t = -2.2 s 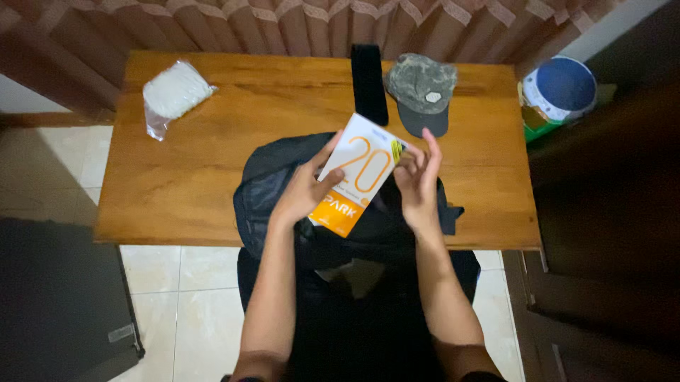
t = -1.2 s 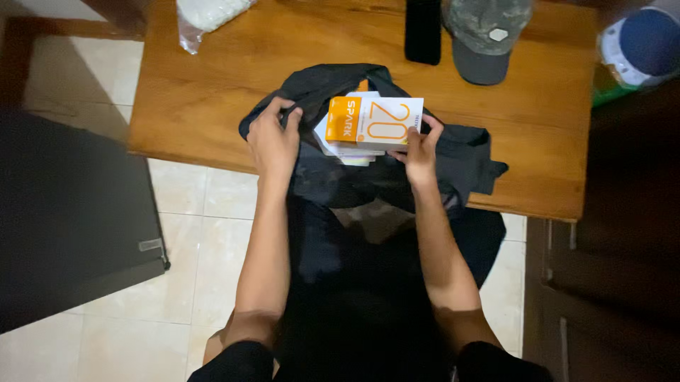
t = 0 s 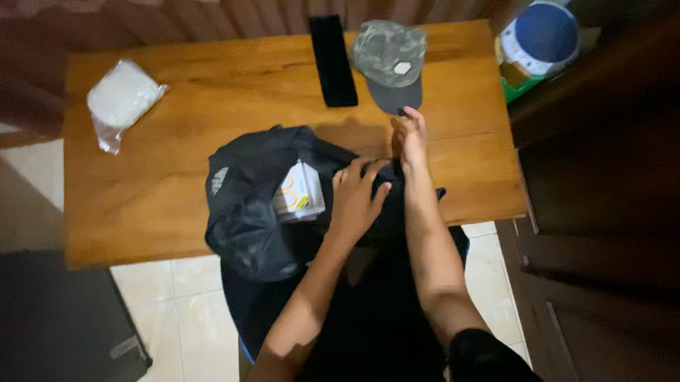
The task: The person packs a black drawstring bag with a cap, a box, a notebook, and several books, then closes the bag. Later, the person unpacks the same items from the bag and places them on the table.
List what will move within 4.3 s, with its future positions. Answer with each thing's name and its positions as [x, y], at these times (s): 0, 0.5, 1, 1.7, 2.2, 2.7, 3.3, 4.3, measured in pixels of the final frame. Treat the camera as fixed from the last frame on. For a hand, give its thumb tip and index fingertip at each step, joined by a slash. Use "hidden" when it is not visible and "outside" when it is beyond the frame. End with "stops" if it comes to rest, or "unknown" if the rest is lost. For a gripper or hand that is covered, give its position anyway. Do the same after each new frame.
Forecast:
camouflage cap: [391, 64] [385, 71] [365, 106] [339, 153] [270, 201] [284, 204] [294, 206] [294, 206]
long black pouch: [334, 62] [334, 62] [334, 62] [334, 62] [334, 62] [334, 62] [334, 62] [304, 151]
black backpack: [313, 207] [311, 201] [310, 200] [310, 200] [305, 204] [306, 194] [314, 212] [314, 212]
left hand: [388, 186]/[384, 161] [382, 161]/[372, 136] [347, 122]/[330, 108] [261, 204]/[219, 179] [233, 216]/[209, 192] [260, 213]/[260, 176] [312, 184]/[299, 157] [297, 189]/[238, 167]
right hand: [404, 119]/[405, 110] [397, 113]/[400, 111] [388, 163]/[399, 143] [360, 191]/[359, 171] [288, 222]/[265, 199] [295, 202]/[291, 185] [339, 126]/[356, 105] [351, 210]/[347, 169]

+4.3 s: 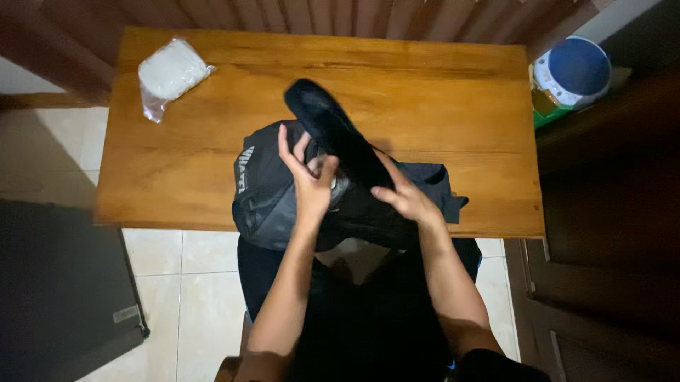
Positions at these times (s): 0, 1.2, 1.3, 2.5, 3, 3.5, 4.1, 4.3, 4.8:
long black pouch: [338, 133] [296, 225] [292, 222] [311, 218] hidden hidden hidden hidden hidden
black backpack: [340, 199] [319, 185] [317, 183] [318, 181] [326, 181] [325, 175] [331, 184] [339, 191] [333, 199]
left hand: [335, 159]/[284, 130] [248, 210]/[209, 174] [245, 206]/[205, 172] [272, 215]/[245, 186] [313, 229]/[312, 219] [347, 234]/[350, 222] [329, 140]/[311, 99] [331, 161]/[331, 144] [317, 189]/[327, 176]
right hand: [378, 192]/[379, 153] [326, 221]/[306, 206] [306, 222]/[290, 204] [328, 221]/[336, 196] [373, 224]/[385, 193] [426, 147]/[430, 153] [412, 128]/[419, 122] [389, 128]/[401, 102] [325, 153]/[319, 142]

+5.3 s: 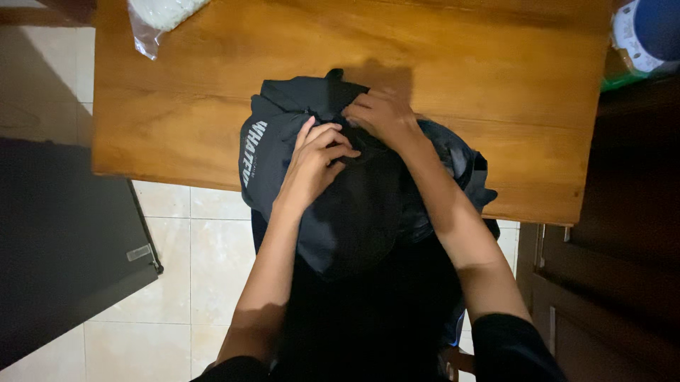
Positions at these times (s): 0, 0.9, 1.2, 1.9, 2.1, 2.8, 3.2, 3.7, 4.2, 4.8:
black backpack: [356, 172] [359, 180] [354, 179] [362, 177] [363, 177] [368, 153] [375, 144] [381, 151] [374, 169] [366, 182]
left hand: [345, 167]/[357, 153] [336, 102]/[339, 99] [392, 115]/[394, 97] [449, 130]/[456, 113] [447, 124]/[451, 120] [446, 89]/[450, 91] [459, 156]/[467, 155] [448, 144]/[461, 132] [430, 203]/[421, 196] [403, 213]/[402, 207]
right hand: [351, 120]/[348, 114] [388, 107]/[381, 97] [411, 113]/[415, 109] [463, 130]/[469, 128] [465, 140]/[468, 136] [461, 158]/[465, 156] [472, 163]/[478, 163] [450, 180]/[455, 180] [436, 196]/[434, 196] [420, 215]/[428, 207]

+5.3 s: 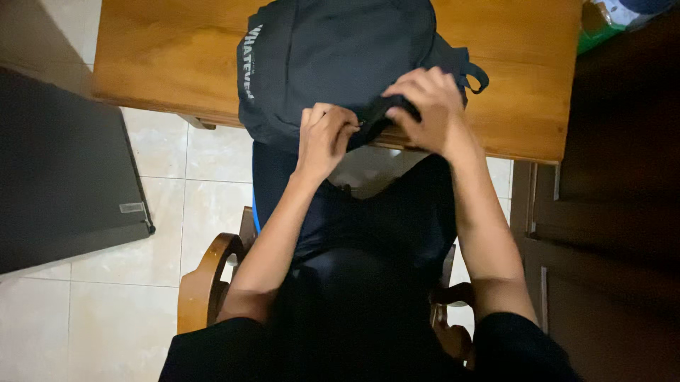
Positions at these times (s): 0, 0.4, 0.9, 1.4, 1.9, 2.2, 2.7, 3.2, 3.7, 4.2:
black backpack: [345, 69] [345, 70] [342, 65] [344, 64] [350, 62] [354, 57] [374, 61] [369, 46] [385, 38] [380, 20]
left hand: [355, 124]/[354, 123] [363, 121]/[351, 123] [338, 128]/[330, 121] [320, 131]/[315, 119] [287, 103]/[277, 88] [321, 102]/[305, 66] [332, 97]/[331, 61] [335, 79]/[312, 50] [284, 31]/[267, 7] [337, 76]/[318, 61]
right hand: [391, 114]/[390, 97] [373, 116]/[374, 107] [370, 124]/[368, 102] [380, 110]/[379, 103] [406, 87]/[408, 80] [449, 69]/[452, 51] [466, 70]/[479, 65] [461, 21]/[464, 8] [423, 83]/[462, 72] [412, 73]/[443, 36]

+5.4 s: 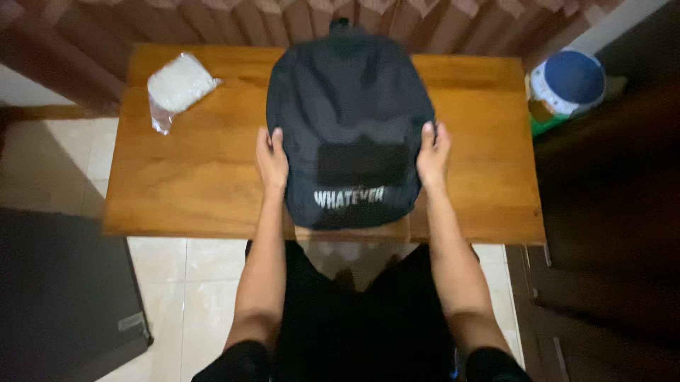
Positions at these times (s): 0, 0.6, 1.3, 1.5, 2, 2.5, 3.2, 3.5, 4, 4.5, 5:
black backpack: [351, 129] [368, 145] [364, 142] [364, 142] [359, 134] [357, 136] [366, 133] stops
left hand: [278, 133]/[275, 142] [292, 133]/[288, 143] [332, 191]/[329, 169] [304, 183]/[303, 168] [291, 178]/[285, 165] [291, 164]/[290, 155] [317, 151]/[315, 164] [315, 148]/[312, 161] [310, 145]/[308, 156] [327, 157]/[325, 152] [321, 157]/[319, 157]
right hand: [429, 125]/[425, 130] [452, 135]/[442, 137] [357, 193]/[357, 172] [351, 188]/[347, 176] [305, 160]/[307, 154] [307, 152]/[306, 144] [315, 162]/[322, 163] [322, 160]/[322, 151] [338, 163]/[343, 161] [335, 160]/[339, 160] [336, 165]/[341, 168]

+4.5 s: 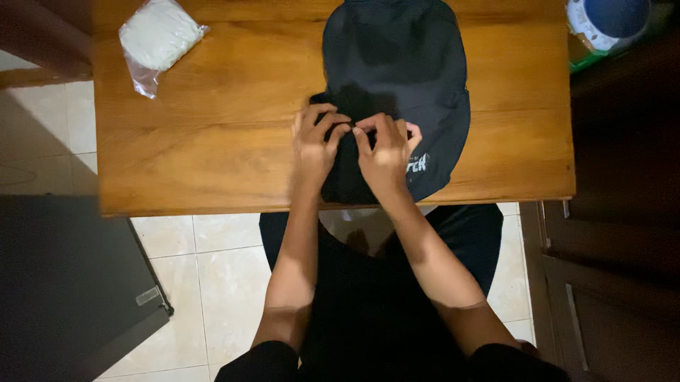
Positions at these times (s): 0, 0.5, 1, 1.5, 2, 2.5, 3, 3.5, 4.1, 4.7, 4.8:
black backpack: [393, 98] [392, 98] [385, 99] [383, 100] [376, 92] [375, 97] [378, 123] [398, 138] stops
green-handled scissors: hidden hidden hidden hidden hidden hidden hidden hidden [313, 165] [332, 162] [339, 162]
left hand: [347, 123]/[344, 118] [339, 123]/[338, 123] [328, 118]/[321, 115] [340, 136]/[342, 135] [339, 152]/[346, 153] [356, 169]/[350, 147] [346, 173]/[334, 144] [344, 168]/[311, 171] [295, 165]/[292, 155] [309, 165]/[305, 155] [316, 169]/[297, 156]
right hand: [357, 126]/[362, 127] [358, 132]/[365, 135] [380, 130]/[387, 132] [418, 123]/[427, 121] [437, 122]/[435, 114] [390, 121]/[390, 86] [389, 139]/[408, 113] [354, 195]/[367, 154] [353, 175]/[330, 154] [330, 163]/[335, 155] [343, 163]/[350, 155]

